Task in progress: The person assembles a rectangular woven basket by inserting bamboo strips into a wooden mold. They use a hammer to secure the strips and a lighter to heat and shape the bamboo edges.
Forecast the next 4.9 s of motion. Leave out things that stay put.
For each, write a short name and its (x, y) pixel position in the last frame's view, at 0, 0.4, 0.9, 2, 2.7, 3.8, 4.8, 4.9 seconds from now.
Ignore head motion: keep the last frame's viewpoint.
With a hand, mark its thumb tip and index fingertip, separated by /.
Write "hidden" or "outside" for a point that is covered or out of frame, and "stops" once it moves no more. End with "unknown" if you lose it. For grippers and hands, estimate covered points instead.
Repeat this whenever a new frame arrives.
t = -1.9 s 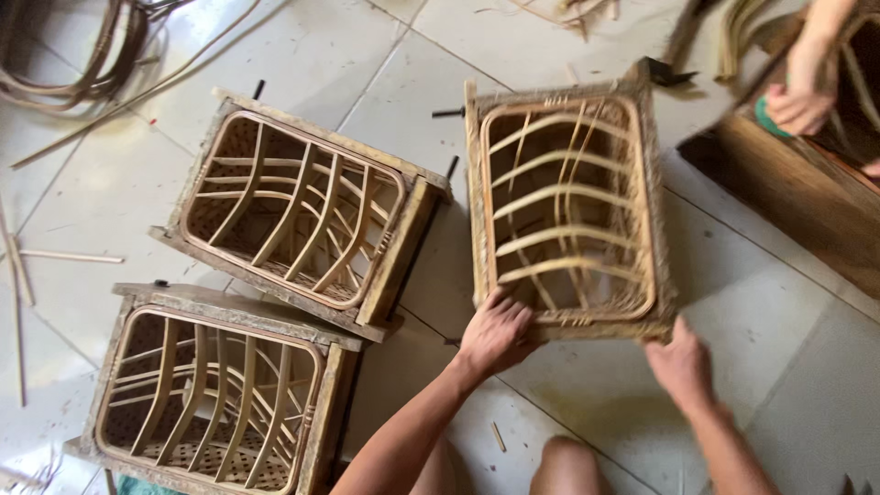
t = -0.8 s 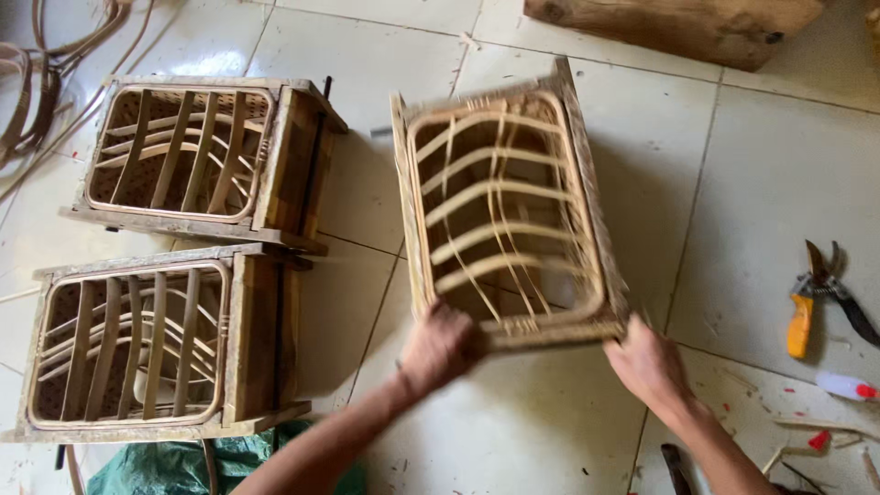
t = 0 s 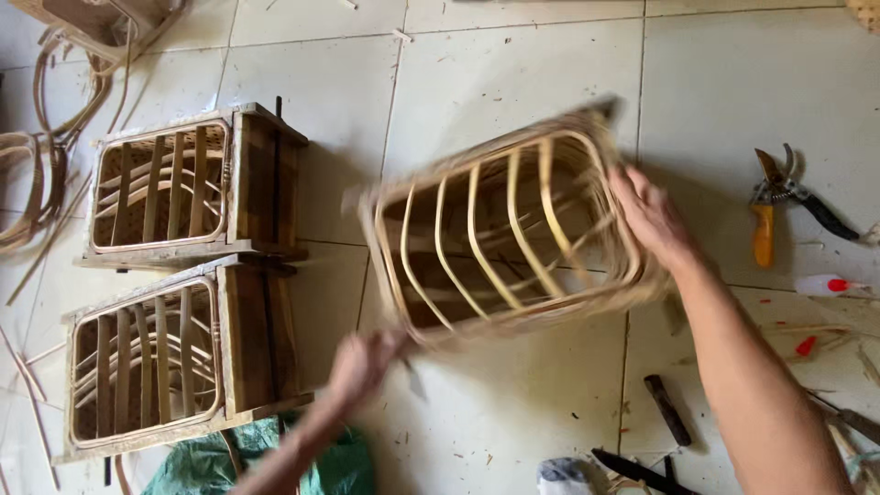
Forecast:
wooden mold with woven basket: (502, 231) (518, 284) (533, 312) (535, 305) (541, 315) (543, 311) (538, 327) (538, 327)
bunch of curved bamboo bracing strips: (481, 234) (481, 234) (519, 301) (548, 295) (539, 433) (637, 237) (577, 275) (581, 272)
left hand: (399, 335)/(410, 335) (412, 325)/(389, 288) (452, 398)/(423, 353) (478, 393)/(446, 342) (461, 400)/(440, 349) (521, 167)/(517, 193) (471, 160)/(458, 170) (474, 165)/(461, 167)
right hand: (611, 173)/(622, 163) (610, 307)/(613, 333) (454, 236)/(485, 210) (485, 328)/(491, 325) (441, 396)/(440, 392) (568, 205)/(562, 217) (510, 219)/(516, 236) (506, 220)/(517, 233)

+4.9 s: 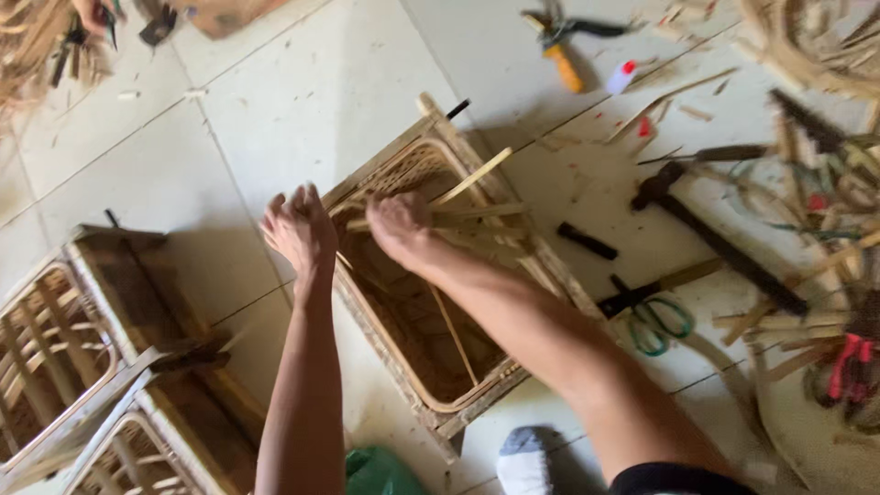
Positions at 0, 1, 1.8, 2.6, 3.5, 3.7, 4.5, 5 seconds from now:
wooden mold with woven basket: (440, 275) (440, 275) (471, 256) (454, 265) (454, 264) (445, 253) (454, 257) (449, 264)
bunch of flat bamboo strips: (426, 313) (426, 313) (463, 258) (452, 259) (348, 312) (338, 305) (331, 310) (294, 325)
left hand: (313, 190)/(308, 198) (451, 197)/(421, 160) (364, 260)/(315, 262) (390, 310)/(354, 318) (367, 303)/(357, 309) (361, 304)/(357, 310) (356, 312)/(352, 318) (360, 308)/(337, 307)

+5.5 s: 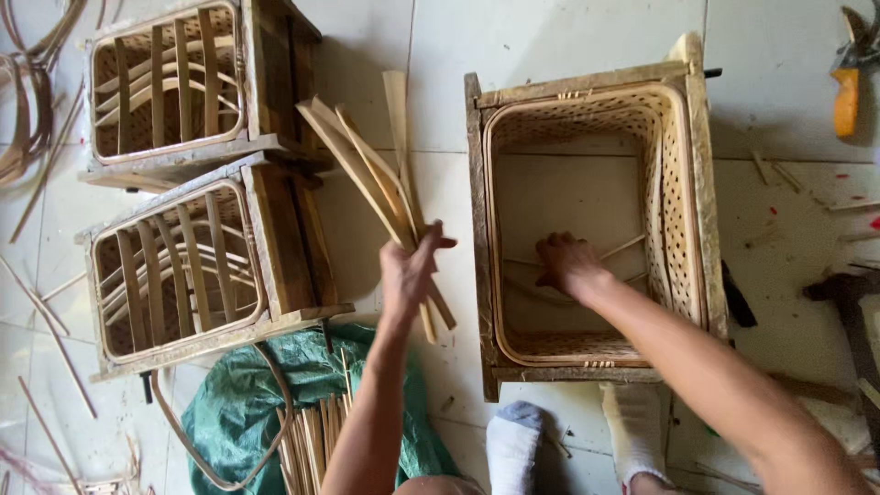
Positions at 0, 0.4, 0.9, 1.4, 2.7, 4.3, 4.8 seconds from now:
wooden mold with woven basket: (594, 231) (591, 236) (581, 236) (590, 240) (568, 258) (573, 236) (609, 228)
bunch of flat bamboo strips: (399, 213) (458, 218) (453, 218) (455, 228) (494, 195) hidden hidden
black metal socket wrench: (738, 296) (738, 296) (738, 296) (738, 296) (738, 296) (738, 296) (771, 307)
left hand: (441, 229)/(447, 234) (506, 262)/(467, 260) (493, 254)/(466, 249) (498, 256)/(468, 255) (516, 273)/(505, 243) (577, 256)/(604, 204) (591, 386)/(582, 349)
right hand: (536, 269)/(549, 259) (528, 279)/(546, 271) (522, 291)/(534, 275) (530, 271)/(535, 280) (524, 158)/(507, 158) (678, 331)/(690, 316) (776, 311)/(778, 295)

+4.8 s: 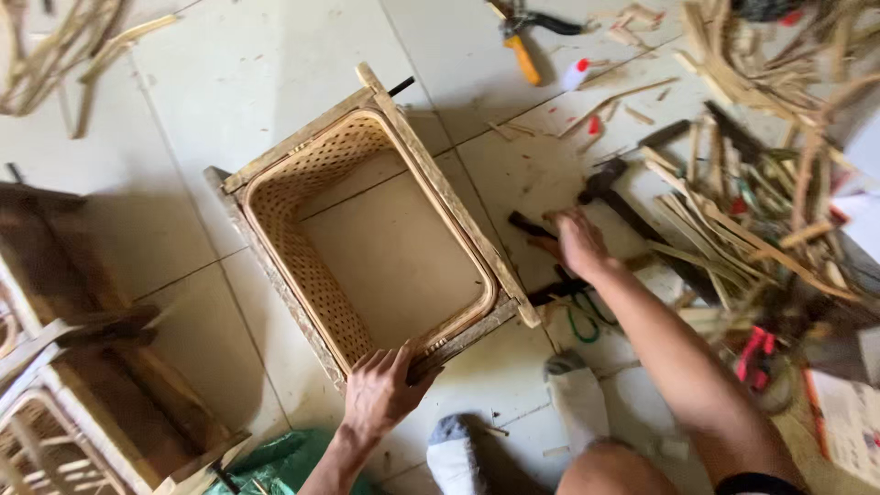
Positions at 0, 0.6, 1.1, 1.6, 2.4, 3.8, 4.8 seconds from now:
wooden mold with woven basket: (371, 241) (352, 209) (333, 207) (337, 206) (347, 224) (380, 254) (375, 253)
black metal socket wrench: (533, 228) (521, 257) (521, 257) (540, 231) (525, 280) (536, 317) (530, 317)
green-handled scissors: (583, 305) (583, 305) (590, 293) (594, 280) stops
left hand: (434, 374)/(411, 348) (380, 363)/(293, 357) (360, 360)/(345, 359) (357, 362)/(346, 361) (356, 386)/(346, 384) (365, 412)/(361, 414) (368, 411)/(363, 419)
right hand: (548, 227)/(544, 215) (534, 233)/(538, 224) (606, 276)/(603, 267) (535, 236)/(532, 230) (532, 274)/(525, 281) (544, 336)/(560, 330) (539, 347)/(549, 349)

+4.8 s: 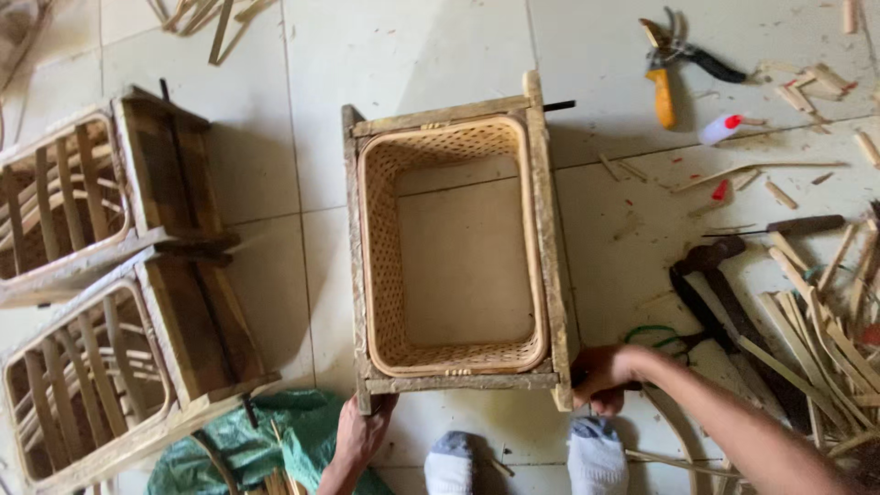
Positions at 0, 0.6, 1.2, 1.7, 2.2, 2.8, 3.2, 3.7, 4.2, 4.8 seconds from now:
wooden mold with woven basket: (451, 250) (454, 259) (444, 277) (442, 270) (443, 273) (449, 275) (455, 273) (438, 275) (444, 273) (446, 279)
black metal socket wrench: (584, 374) (639, 365) (575, 115) (576, 115) (549, 127) (570, 131) (554, 149) (540, 153) (549, 142) (550, 140)
left hand: (394, 394)/(387, 399) (367, 392)/(357, 372) (369, 130)/(373, 151) (367, 137)/(369, 155) (365, 142)/(371, 158) (371, 141)/(383, 150) (374, 146)/(387, 157) (369, 149)/(382, 161) (371, 137)/(381, 150) (374, 138)/(380, 156)
right hand: (579, 404)/(588, 410) (634, 370)/(633, 357) (582, 128)/(570, 118) (542, 150)/(543, 151) (540, 131)/(553, 148) (563, 169)/(559, 170) (557, 165)/(560, 152) (554, 170)/(555, 157) (583, 163)/(560, 155) (568, 134)/(543, 125)

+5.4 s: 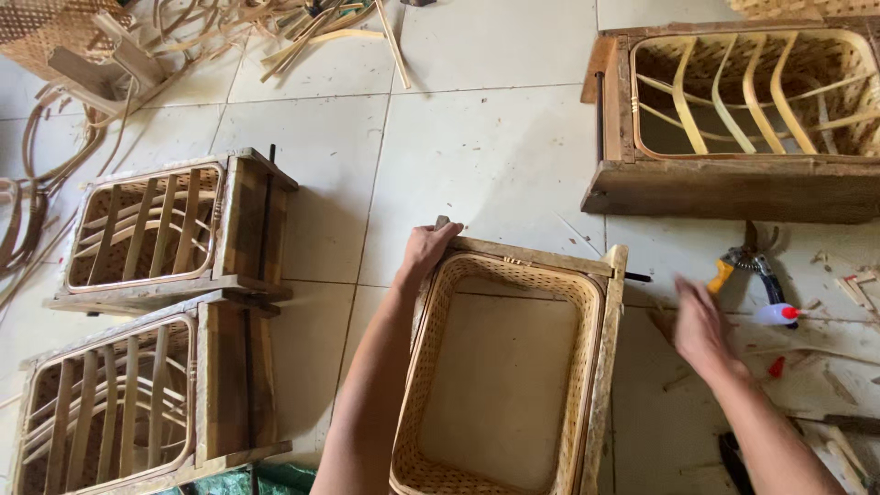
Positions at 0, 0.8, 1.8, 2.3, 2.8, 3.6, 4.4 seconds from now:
wooden mold with woven basket: (503, 378) (512, 367) (490, 394) (381, 186) (499, 42) stops
left hand: (456, 225)/(449, 239) (456, 221)/(444, 243) (429, 476)/(437, 462) (381, 278)/(346, 243) (450, 420)/(417, 386) (470, 480)/(451, 429) (460, 452)/(457, 426)
right hand: (680, 293)/(664, 290) (632, 271)/(621, 251) (573, 448)/(595, 410) (453, 269)/(477, 229) (531, 468)/(530, 437) (702, 302)/(714, 317) (699, 239)/(720, 248)

